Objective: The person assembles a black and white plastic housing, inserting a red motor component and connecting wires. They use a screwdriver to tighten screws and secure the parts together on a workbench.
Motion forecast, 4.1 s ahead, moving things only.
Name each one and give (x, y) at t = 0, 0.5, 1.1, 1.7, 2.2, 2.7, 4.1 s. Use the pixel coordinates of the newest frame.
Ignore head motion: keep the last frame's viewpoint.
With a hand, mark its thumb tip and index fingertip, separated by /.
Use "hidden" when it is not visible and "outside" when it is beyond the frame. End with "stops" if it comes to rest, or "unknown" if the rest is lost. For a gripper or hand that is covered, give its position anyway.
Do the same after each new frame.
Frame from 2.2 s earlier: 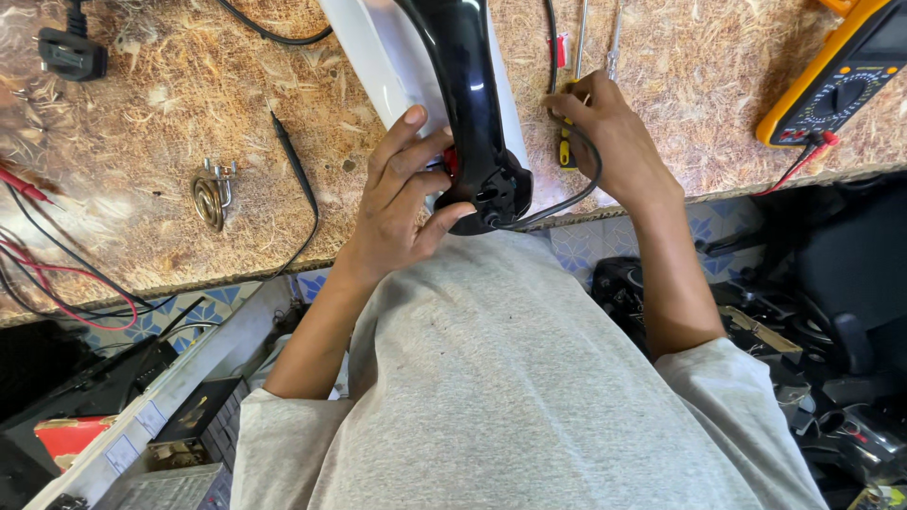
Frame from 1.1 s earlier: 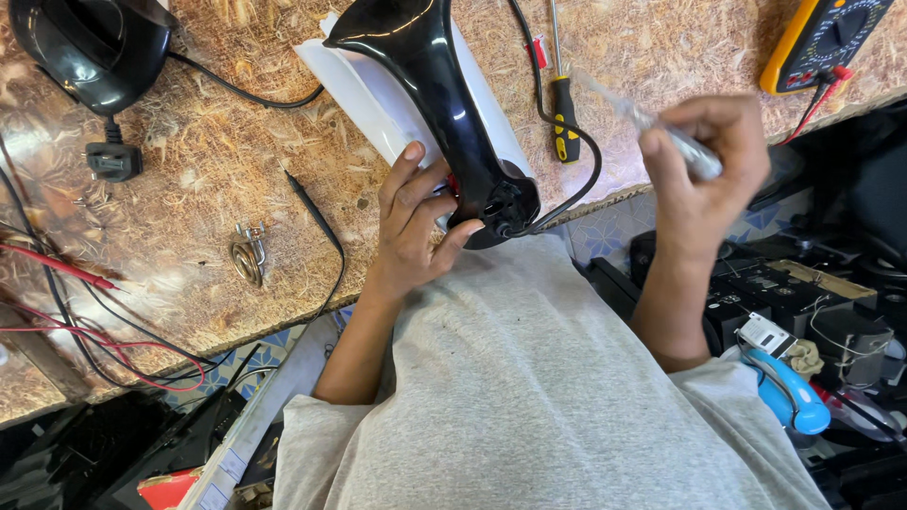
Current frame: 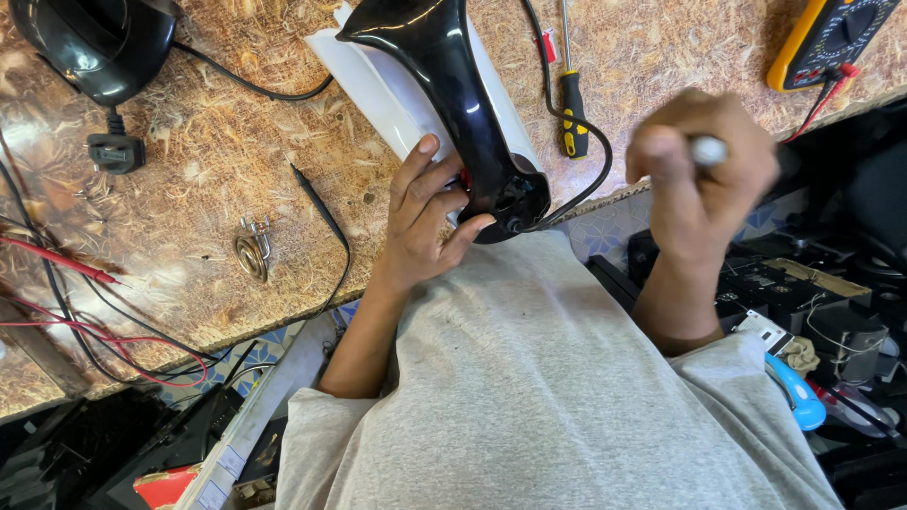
white plastic appliance housing with black handle: (435, 103) (436, 104) (431, 101) (434, 97) (448, 89) stops
small clear tester screwdriver: (706, 150) (566, 143) (562, 217) (555, 257) (567, 251) (571, 249) (574, 218)
left hand: (497, 219)/(471, 200) (490, 217)/(466, 200) (491, 212)/(461, 204) (486, 216)/(465, 203) (467, 202)/(472, 193) (473, 187)/(474, 192) (505, 182)/(492, 183)
right hand: (653, 151)/(639, 150) (540, 174)/(518, 172) (538, 234)/(536, 231) (547, 213)/(535, 185) (551, 213)/(559, 157) (557, 203)/(558, 156) (561, 205)/(562, 177)

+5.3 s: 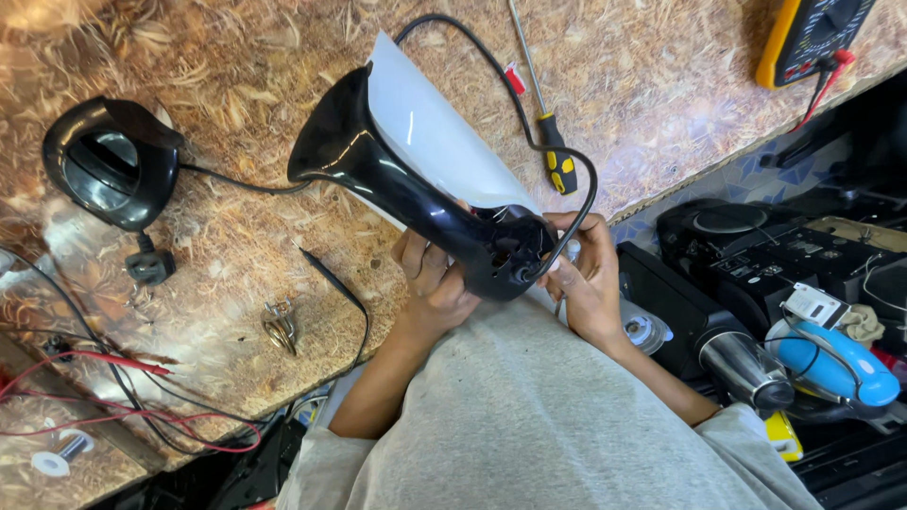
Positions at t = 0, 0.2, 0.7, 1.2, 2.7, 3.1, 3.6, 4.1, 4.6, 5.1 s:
white plastic appliance housing with black handle: (421, 177) (417, 178) (413, 181) (410, 186) (431, 150) (430, 150) (428, 151) (432, 143) (443, 140) (422, 156)
small clear tester screwdriver: (565, 276) (565, 267) (565, 263) (563, 260) (593, 234) (587, 237) (581, 237) (578, 236) (575, 253) (557, 265)
left hand: (488, 252)/(482, 250) (483, 257)/(479, 258) (474, 258)/(475, 261) (471, 246)/(473, 252) (503, 219)/(503, 211) (495, 211)/(503, 197) (486, 204)/(493, 201) (505, 220)/(505, 226) (481, 265)/(492, 234) (473, 286)/(462, 264)
right hand: (554, 257)/(558, 224) (552, 258)/(558, 225) (548, 256)/(556, 223) (550, 255)/(557, 225) (580, 225)/(587, 200) (576, 223)/(584, 199) (574, 219)/(577, 197) (575, 210)/(575, 193) (580, 202)/(574, 193) (538, 224)/(549, 198)

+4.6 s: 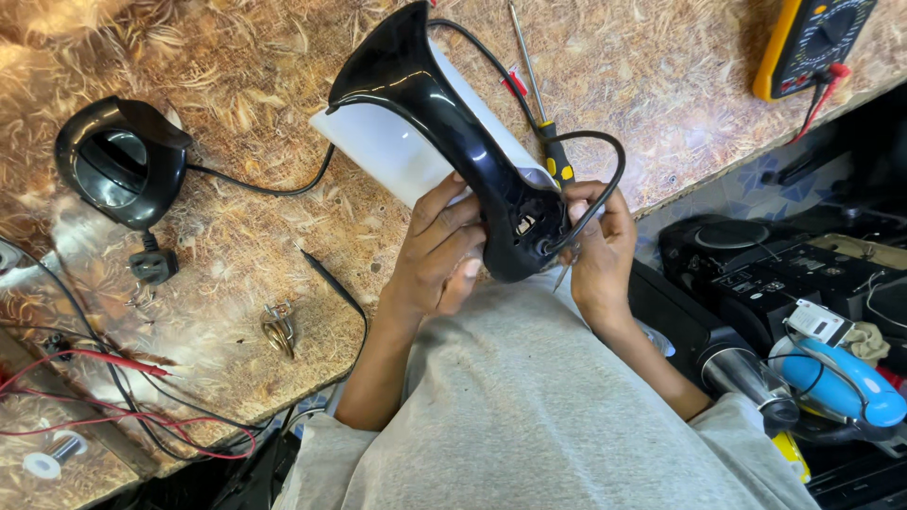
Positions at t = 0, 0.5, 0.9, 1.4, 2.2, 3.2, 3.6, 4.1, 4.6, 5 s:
white plastic appliance housing with black handle: (444, 144) (423, 159) (438, 179) (436, 234) (405, 240) (387, 230) (371, 258) (365, 237) (370, 201) (385, 194)
small clear tester screwdriver: (572, 259) (552, 269) (537, 277) (517, 287) (495, 133) stops
left hand: (478, 265)/(490, 236) (470, 285)/(460, 264) (480, 297)/(473, 275) (417, 319)/(424, 314) (382, 324)/(390, 315) (365, 322)/(374, 310) (345, 348)/(365, 330) (350, 342)/(367, 326) (345, 319)/(366, 311) (347, 311)/(368, 305)
right hand: (577, 208)/(571, 200) (536, 229)/(547, 205) (513, 249)/(505, 192) (513, 315)/(498, 265) (498, 150)/(485, 106) (551, 339)/(521, 359) (621, 354)/(590, 267) (438, 321)/(417, 289) (439, 298)/(428, 274) (441, 294)/(434, 276)

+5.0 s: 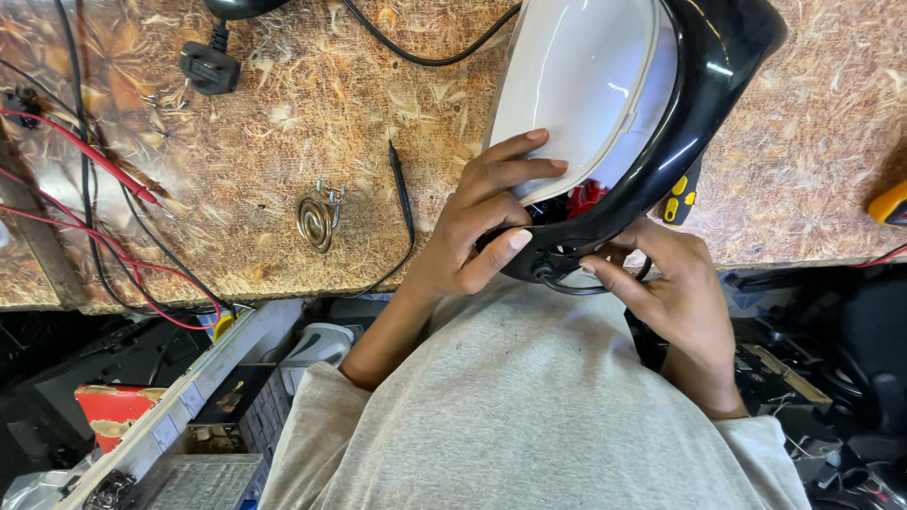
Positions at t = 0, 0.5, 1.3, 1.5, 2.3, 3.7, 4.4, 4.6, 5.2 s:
white plastic appliance housing with black handle: (624, 127) (633, 135) (601, 139) (605, 137) (620, 151) (607, 150) (629, 154) (630, 156) (634, 159)
left hand: (528, 236)/(531, 239) (536, 240)/(540, 242) (493, 217)/(513, 228) (495, 213)/(515, 224) (512, 213)/(525, 223) (504, 219)/(527, 223) (508, 218)/(527, 223) (511, 216)/(529, 224) (533, 231)/(537, 231)
right hand: (590, 263)/(596, 241) (604, 268)/(605, 254) (570, 263)/(570, 229) (547, 242)/(558, 216) (575, 234)/(553, 234) (553, 212)/(562, 232) (578, 215)/(579, 224) (583, 225)/(582, 233) (593, 239)/(608, 224)

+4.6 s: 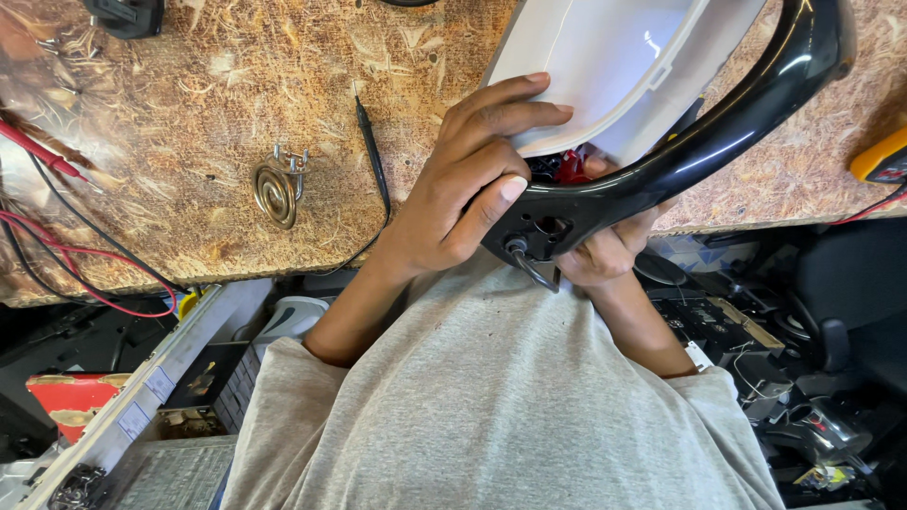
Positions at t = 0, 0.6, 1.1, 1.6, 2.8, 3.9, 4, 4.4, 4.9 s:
white plastic appliance housing with black handle: (645, 106) (651, 109) (640, 116) (635, 123) (643, 86) (637, 93) stops
left hand: (514, 182)/(529, 189) (537, 199)/(537, 198) (546, 200)/(541, 203) (557, 201)/(546, 207) (568, 192)/(540, 195) (548, 193)/(530, 190) (546, 195)/(530, 192) (548, 197)/(537, 193) (540, 191)/(529, 188)
right hand: (582, 188)/(580, 197) (595, 204)/(613, 186) (560, 198)/(593, 161) (556, 206)/(566, 185) (543, 201)/(554, 192) (543, 195)/(560, 183) (549, 187)/(562, 183) (560, 201)/(571, 184) (548, 185)/(590, 152)

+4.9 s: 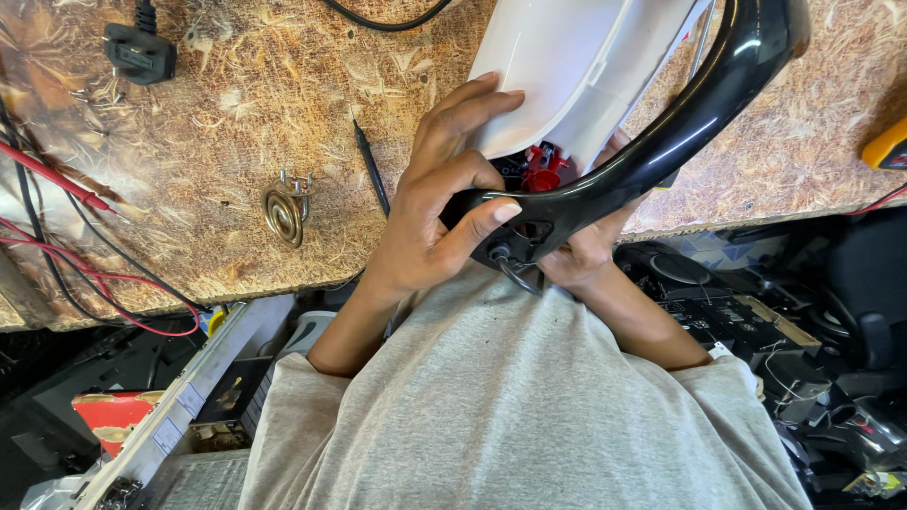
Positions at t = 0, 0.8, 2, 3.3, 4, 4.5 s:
white plastic appliance housing with black handle: (609, 106) (606, 104) (600, 110) (593, 110) (591, 98) (593, 98)
left hand: (512, 204)/(507, 200) (513, 199)/(509, 199) (514, 191)/(507, 192) (517, 189)/(507, 190) (525, 186)/(505, 187) (539, 188)/(515, 190)
right hand: (537, 195)/(573, 161) (548, 183)/(570, 159) (531, 192)/(545, 163) (515, 208)/(540, 181) (516, 213)/(522, 195) (524, 213)/(533, 190)

